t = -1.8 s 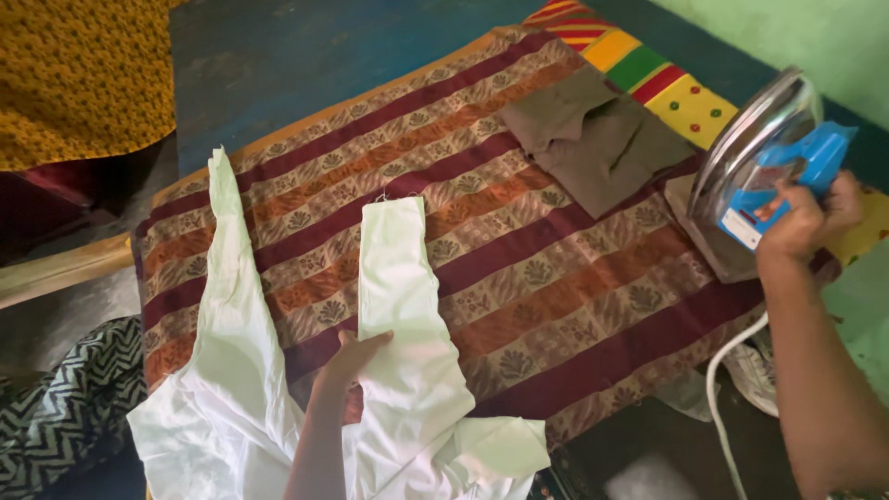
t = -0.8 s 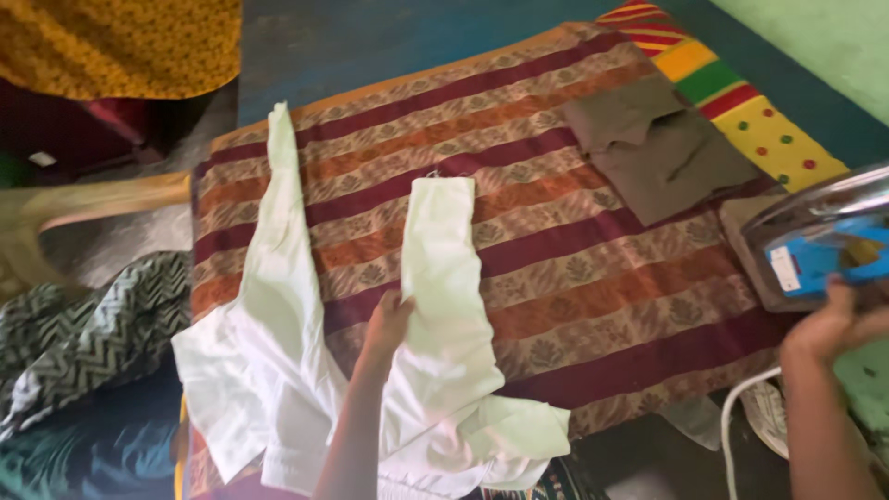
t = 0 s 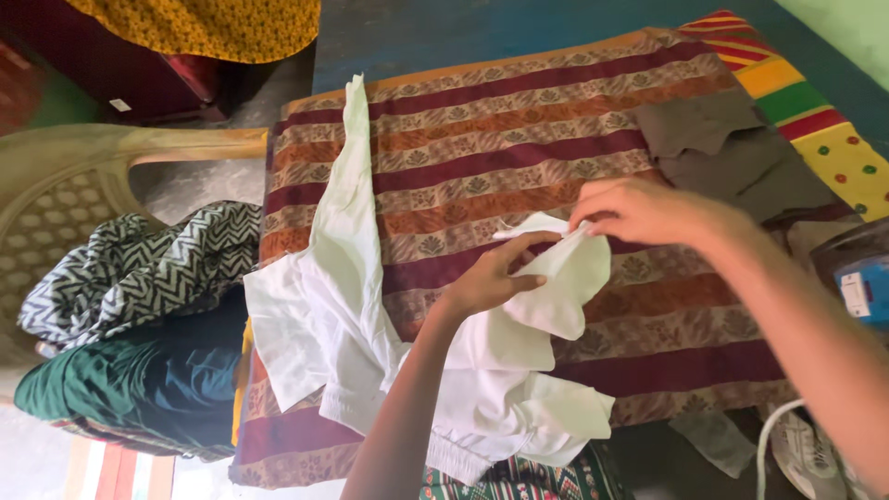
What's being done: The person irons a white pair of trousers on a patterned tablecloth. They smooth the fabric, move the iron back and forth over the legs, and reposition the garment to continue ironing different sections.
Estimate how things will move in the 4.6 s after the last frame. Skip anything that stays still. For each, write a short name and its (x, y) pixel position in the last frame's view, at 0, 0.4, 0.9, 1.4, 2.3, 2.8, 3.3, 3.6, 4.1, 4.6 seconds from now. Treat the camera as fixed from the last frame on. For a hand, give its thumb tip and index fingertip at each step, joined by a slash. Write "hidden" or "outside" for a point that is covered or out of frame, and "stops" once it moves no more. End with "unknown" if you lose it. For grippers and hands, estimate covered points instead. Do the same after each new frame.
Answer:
white trousers: (417, 358) (412, 363) (419, 359) (437, 309) (386, 153) (413, 226) (437, 261) (436, 278) (435, 280) (453, 226)
left hand: (542, 286)/(552, 242) (547, 290)/(565, 262) (515, 312)/(506, 271) (400, 300)/(383, 266) (274, 206)/(297, 184) (334, 283)/(346, 271) (370, 330)/(375, 312) (430, 366)/(435, 342) (335, 269)/(290, 247) (362, 310)/(340, 285)
right hand: (593, 231)/(573, 224) (601, 277)/(543, 237) (633, 192)/(617, 185) (769, 57)/(780, 55) (674, 137)/(679, 125) (694, 226)/(697, 217) (739, 252)/(743, 244) (716, 251)/(720, 236) (529, 309)/(524, 270) (620, 175)/(612, 166)

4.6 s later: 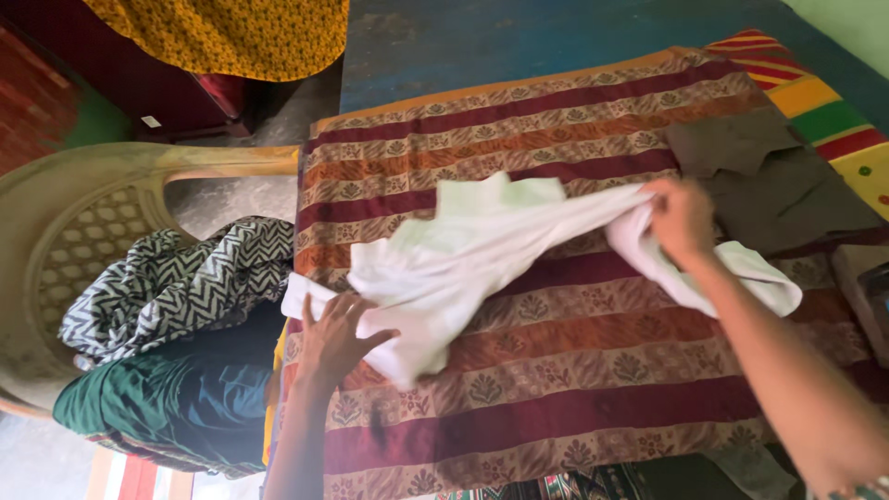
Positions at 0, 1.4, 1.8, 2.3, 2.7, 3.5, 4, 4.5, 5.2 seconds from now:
white trousers: (486, 250) (596, 201) (662, 124) (677, 174) (662, 223) (649, 235) (642, 238) (649, 239) (653, 235)
left hand: (392, 332)/(370, 305) (404, 272)/(405, 239) (412, 162)/(409, 140) (414, 211)/(412, 199) (409, 313)/(410, 308) (360, 284)/(335, 287) (336, 316)/(337, 299) (342, 334)/(329, 283) (406, 291)/(418, 269)
right hand: (656, 199)/(647, 190) (704, 100)/(692, 106) (796, 4)/(782, 6) (735, 184)/(740, 172) (717, 262)/(724, 255) (598, 305)/(607, 271) (598, 315)/(607, 274) (618, 328)/(602, 297) (540, 296)/(540, 267)

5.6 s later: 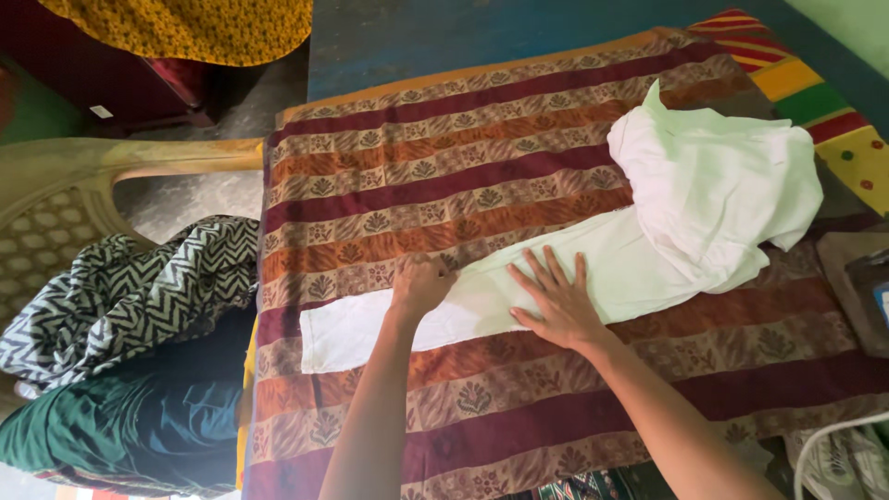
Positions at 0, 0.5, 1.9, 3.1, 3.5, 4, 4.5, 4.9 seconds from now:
blue and chrome clothes iron: (874, 292) (874, 292) (874, 292) (874, 292) (874, 292) outside outside outside
left hand: (455, 277)/(444, 273) (424, 281)/(424, 276) (320, 293)/(311, 303) (377, 326)/(355, 298) (469, 315)/(454, 286) (473, 319)/(460, 291) stops
right hand: (514, 313)/(513, 266) (512, 312)/(513, 265) (512, 311)/(513, 265) (576, 304)/(588, 259) (741, 286)/(745, 275) (857, 317)/outside (867, 305)/outside (885, 308)/outside

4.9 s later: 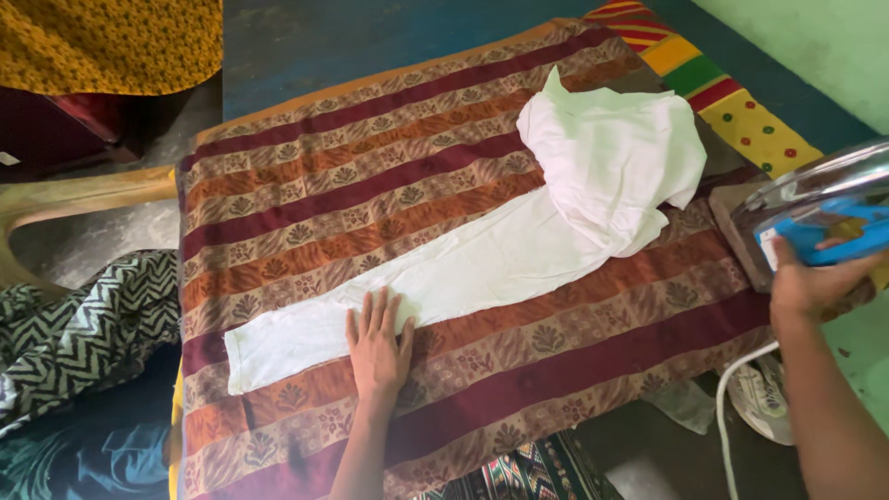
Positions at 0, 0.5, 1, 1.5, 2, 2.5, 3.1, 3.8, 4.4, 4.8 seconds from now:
blue and chrome clothes iron: (822, 215) (821, 206) (821, 211) (802, 220) (678, 232) (540, 248) (538, 260) (523, 247) (507, 257) (490, 257)
left hand: (410, 319)/(394, 294) (411, 318)/(394, 294) (410, 319)/(394, 295) (409, 320)/(393, 296) (408, 320)/(391, 295) (407, 320)/(388, 294) (370, 325)/(358, 306) (254, 338)/(217, 352) (228, 357)/(230, 339) (233, 359)/(227, 341)
right hand: (771, 245)/(881, 240) (767, 251)/outside (808, 230)/(843, 231) (804, 223)/(818, 216) (694, 235)/(703, 242) (518, 218)/(551, 235) (535, 237)/(537, 208) (513, 221)/(515, 193) (495, 229)/(497, 206) (478, 226)/(481, 203)

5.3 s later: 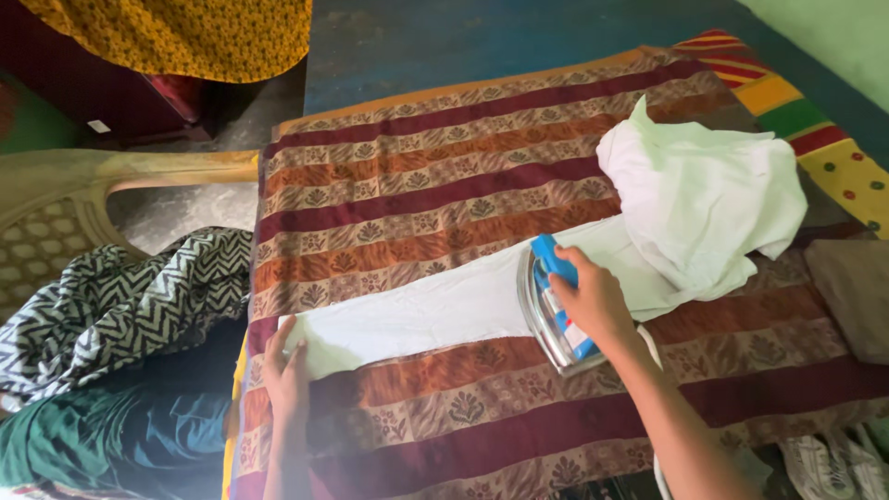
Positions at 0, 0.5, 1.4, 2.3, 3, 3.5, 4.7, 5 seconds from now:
blue and chrome clothes iron: (558, 306) (543, 305) (496, 287) (485, 336) (461, 336) (438, 319) (393, 312) (398, 355)
left hand: (303, 344)/(292, 320) (303, 348)/(290, 313) (303, 353)/(284, 312) (299, 354)/(282, 312) (295, 356)/(279, 314) (295, 352)/(280, 311) (296, 348)/(281, 306) (288, 351)/(274, 313)
right hand: (553, 279)/(557, 256) (537, 276)/(540, 254) (484, 257)/(488, 233) (475, 307)/(473, 278) (450, 306)/(448, 278) (422, 290)/(424, 264) (373, 282)/(374, 254) (382, 329)/(378, 298)

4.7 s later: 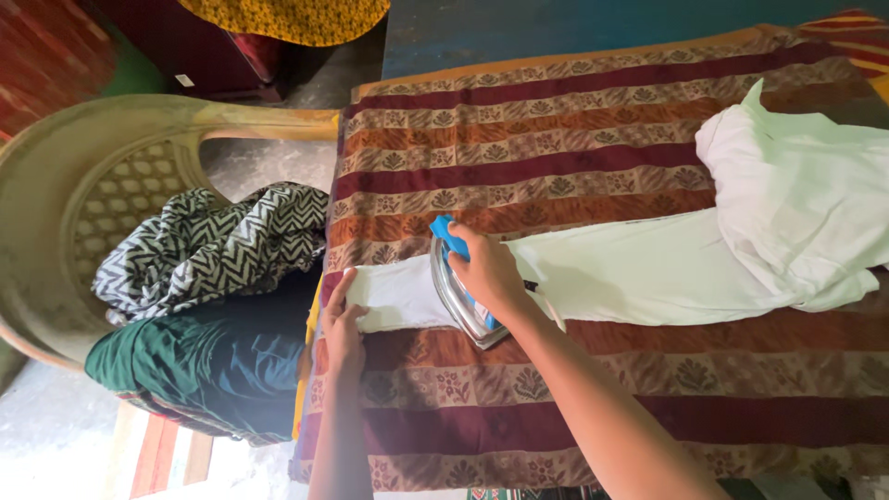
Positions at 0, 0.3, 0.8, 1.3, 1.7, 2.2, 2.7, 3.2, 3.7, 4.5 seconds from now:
blue and chrome clothes iron: (465, 283) (469, 325) (452, 304) (429, 292) (427, 331) (411, 323) (394, 301) (388, 310) (392, 325) (361, 316)
left hand: (365, 310)/(353, 269) (358, 312)/(347, 275) (356, 300)/(349, 271) (357, 313)/(351, 282) (354, 313)/(347, 285) (348, 314)/(340, 301) (350, 323)/(339, 315) (339, 335)/(329, 322) (341, 333)/(331, 327) (298, 341)/(297, 338)
right hand: (449, 253)/(451, 225) (456, 298)/(453, 268) (438, 280)/(435, 252) (416, 269)/(416, 241) (412, 305)/(408, 277) (392, 295)/(388, 266) (374, 279)/(372, 249) (369, 285)/(366, 256) (372, 302)/(369, 273) (335, 297)/(329, 267)

